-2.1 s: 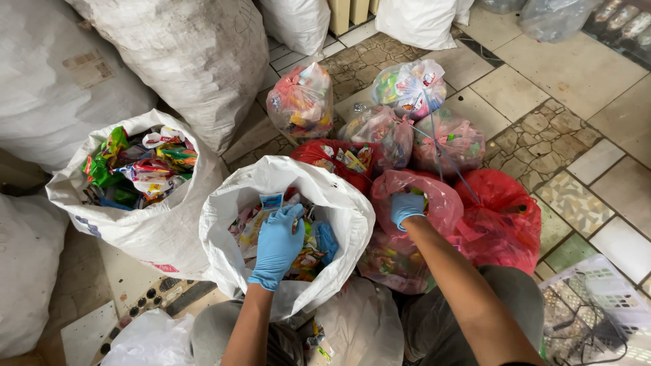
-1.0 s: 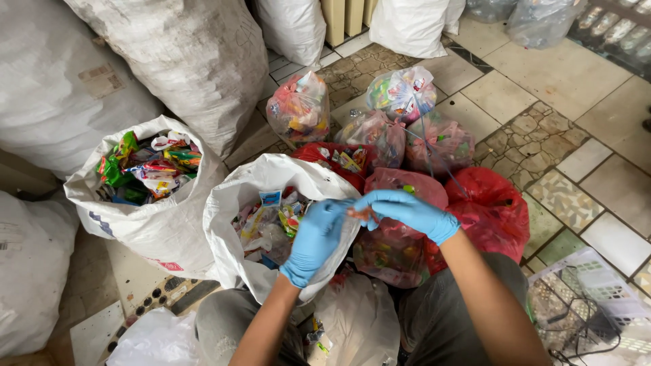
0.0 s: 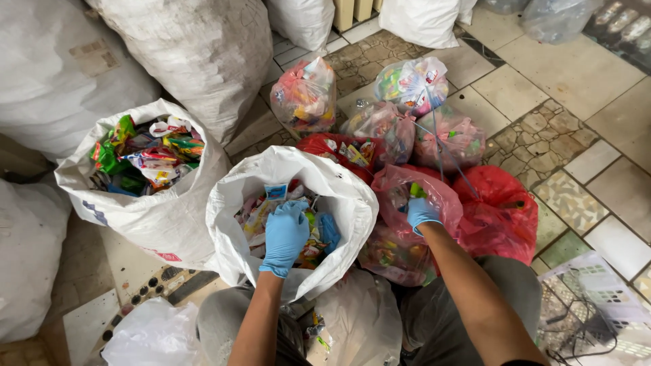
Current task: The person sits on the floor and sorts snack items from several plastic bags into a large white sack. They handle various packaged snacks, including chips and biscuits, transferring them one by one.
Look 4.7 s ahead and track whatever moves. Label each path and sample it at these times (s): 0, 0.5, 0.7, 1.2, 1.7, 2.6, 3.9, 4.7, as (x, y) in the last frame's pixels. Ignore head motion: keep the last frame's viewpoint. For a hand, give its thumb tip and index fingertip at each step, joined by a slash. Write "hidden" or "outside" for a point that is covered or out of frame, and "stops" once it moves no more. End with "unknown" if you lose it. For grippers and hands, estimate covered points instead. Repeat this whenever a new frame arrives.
white and green wrapper: hidden (408, 211) (406, 208) (409, 197) (394, 191) (340, 209) hidden hidden
left hand: (300, 215)/(307, 206) (305, 216)/(311, 207) (305, 213)/(310, 207) (305, 216)/(310, 209) (359, 225)/(352, 188) (340, 224)/(333, 189) (316, 219)/(322, 213) (271, 200)/(275, 187)
right hand: (414, 212)/(415, 205) (409, 211)/(410, 199) (409, 205)/(410, 201) (417, 194)/(416, 196) (399, 195)/(394, 180) (338, 214)/(328, 209) (389, 202)/(393, 203) (393, 194)/(390, 195)

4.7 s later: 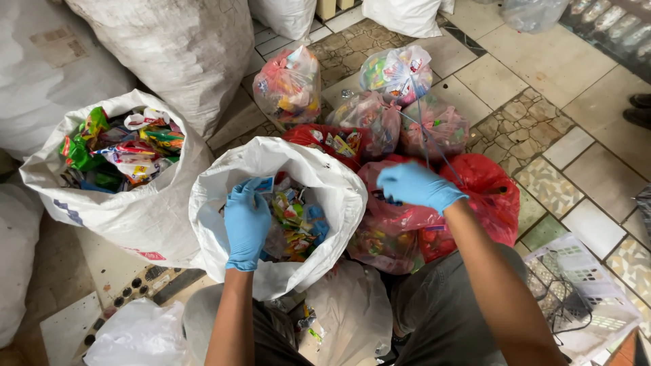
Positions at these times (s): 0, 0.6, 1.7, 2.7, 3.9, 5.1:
left hand: (257, 195)/(261, 182) (283, 195)/(283, 191) (294, 195)/(286, 196) (345, 220)/(338, 183) (269, 199)/(272, 192) (285, 200)/(285, 201)
right hand: (382, 186)/(380, 186) (397, 210)/(391, 202) (386, 203)/(388, 200) (353, 206)/(344, 189) (403, 183)/(400, 178) (397, 185)/(404, 186)

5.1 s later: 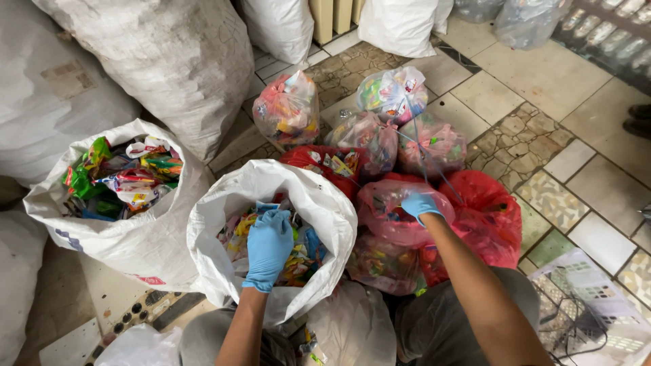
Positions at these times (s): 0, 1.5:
left hand: (285, 219)/(285, 220) (296, 231)/(281, 211)
right hand: (399, 200)/(406, 201) (386, 210)/(383, 212)

